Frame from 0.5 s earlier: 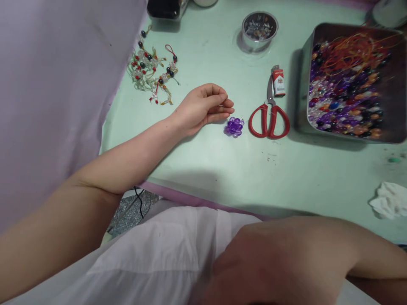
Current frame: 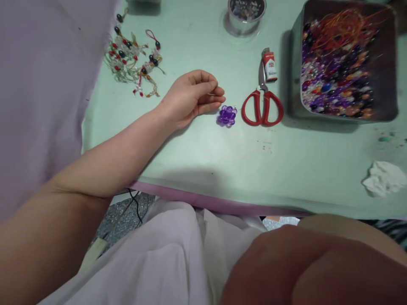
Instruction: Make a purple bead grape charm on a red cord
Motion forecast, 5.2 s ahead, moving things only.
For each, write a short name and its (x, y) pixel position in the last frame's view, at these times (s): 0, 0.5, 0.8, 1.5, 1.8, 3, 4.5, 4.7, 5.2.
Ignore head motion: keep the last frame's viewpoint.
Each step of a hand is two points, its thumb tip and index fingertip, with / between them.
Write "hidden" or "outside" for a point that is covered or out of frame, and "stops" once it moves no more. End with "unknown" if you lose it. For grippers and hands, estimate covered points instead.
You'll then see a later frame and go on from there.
purple bead cluster: (227, 116) (227, 116) (227, 116) (224, 112) (220, 116) (226, 115) (223, 120) (221, 117) (225, 105)
left hand: (214, 84)/(213, 86) (214, 83)/(212, 84) (214, 80)/(211, 82) (219, 71)/(213, 73) (223, 67)/(217, 71) (234, 105)/(230, 97) (239, 102)/(237, 106) (237, 97)/(238, 102) (240, 80)/(241, 83)

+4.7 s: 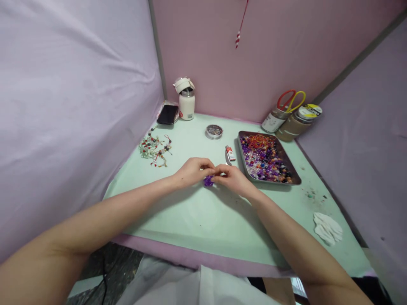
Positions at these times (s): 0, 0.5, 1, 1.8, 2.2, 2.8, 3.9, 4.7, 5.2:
purple bead cluster: (208, 181) (210, 174) (210, 173) (209, 174) (209, 174) (208, 174) (209, 173) (212, 177) (213, 174)
left hand: (215, 172)/(216, 174) (216, 164)/(217, 164) (212, 158)/(211, 161) (214, 165)/(215, 167) (215, 164)/(214, 166) (214, 167)/(213, 166) (199, 164)/(208, 167) (209, 167)/(203, 174) (203, 173)/(200, 179)
right hand: (211, 178)/(210, 177) (213, 170)/(214, 172) (217, 167)/(215, 169) (219, 165)/(215, 162) (218, 168)/(217, 167) (214, 174)/(214, 178) (223, 169)/(219, 173) (219, 170)/(220, 175) (223, 176)/(219, 180)

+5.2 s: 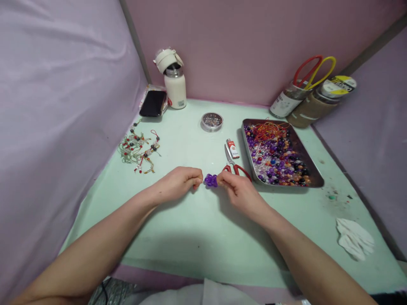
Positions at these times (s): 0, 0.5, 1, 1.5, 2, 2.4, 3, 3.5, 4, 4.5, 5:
purple bead cluster: (211, 180) (211, 180) (213, 181) (214, 182) (213, 184) (213, 186) (212, 186) (213, 185) (212, 185) (213, 190) (210, 190)
left hand: (199, 182)/(195, 189) (208, 179)/(204, 183) (211, 185)/(201, 194) (205, 185)/(196, 193) (206, 177)/(196, 187) (211, 175)/(213, 184) (189, 157)/(192, 154) (211, 182)/(213, 182) (209, 185)/(207, 191) (212, 186)/(212, 191) (213, 186)/(213, 185)
right hand: (224, 184)/(219, 189) (220, 179)/(218, 184) (218, 187)/(223, 189) (223, 184)/(231, 194) stops

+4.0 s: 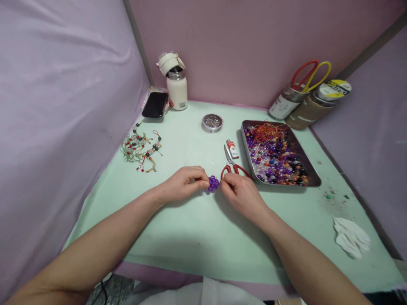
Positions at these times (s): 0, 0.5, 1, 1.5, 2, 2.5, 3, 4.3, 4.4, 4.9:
left hand: (209, 183)/(207, 189) (212, 184)/(212, 189) (213, 185)/(213, 183) (213, 186)/(217, 188) (214, 184)/(215, 185) (214, 182)/(212, 181) (211, 182)/(213, 184) (203, 173)/(206, 175) (199, 174)/(204, 178) (208, 174)/(205, 183)
right hand: (224, 182)/(232, 191) (222, 183)/(228, 192) (220, 183)/(231, 192) (215, 190)/(220, 197) (221, 181)/(217, 179) (217, 190)/(216, 194) (224, 178)/(218, 177) (229, 181)/(230, 188) (237, 182)/(238, 189) (226, 178)/(228, 183)

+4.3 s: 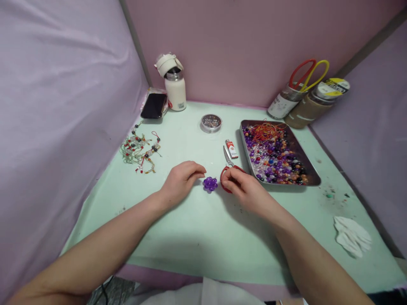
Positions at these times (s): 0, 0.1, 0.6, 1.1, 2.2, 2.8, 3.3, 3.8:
purple bead cluster: (210, 184) (209, 184) (209, 188) (211, 193) (213, 196) (210, 195) (209, 193) (209, 191)
left hand: (201, 173)/(205, 176) (198, 175)/(203, 179) (206, 175)/(204, 184) (211, 182)/(205, 190) (216, 191)/(217, 193) (216, 189)/(215, 189) (213, 182)/(213, 181) (213, 187)/(213, 184)
right hand: (228, 182)/(229, 188) (236, 182)/(237, 189) (224, 178)/(226, 183) (218, 186)/(219, 191) (223, 183)/(220, 183) (219, 185)/(218, 189) (221, 187)/(222, 193) (218, 194)/(220, 199)

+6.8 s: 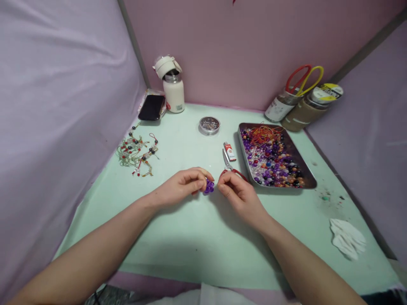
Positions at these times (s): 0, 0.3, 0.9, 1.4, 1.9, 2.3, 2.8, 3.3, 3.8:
purple bead cluster: (209, 186) (213, 192) (205, 186) (194, 176) (187, 170) (191, 177) (193, 179) (193, 179) (193, 175)
red-handled scissors: (229, 169) (229, 169) (231, 171) (222, 172) (213, 182) (209, 183) (209, 185) (209, 183) (223, 172)
left hand: (207, 183)/(204, 193) (213, 193)/(211, 201) (203, 173)/(204, 181) (192, 162)/(195, 167) (187, 157)/(189, 161) (192, 163)/(194, 168) (193, 164)/(196, 169) (192, 162)/(194, 166) (214, 190)/(217, 195)
right hand: (221, 185)/(220, 190) (219, 188)/(217, 194) (241, 185)/(231, 178) (232, 188)/(229, 176) (222, 197)/(219, 181) (219, 196)/(214, 183) (216, 194)/(212, 184) (218, 191)/(214, 184) (230, 183)/(225, 172)

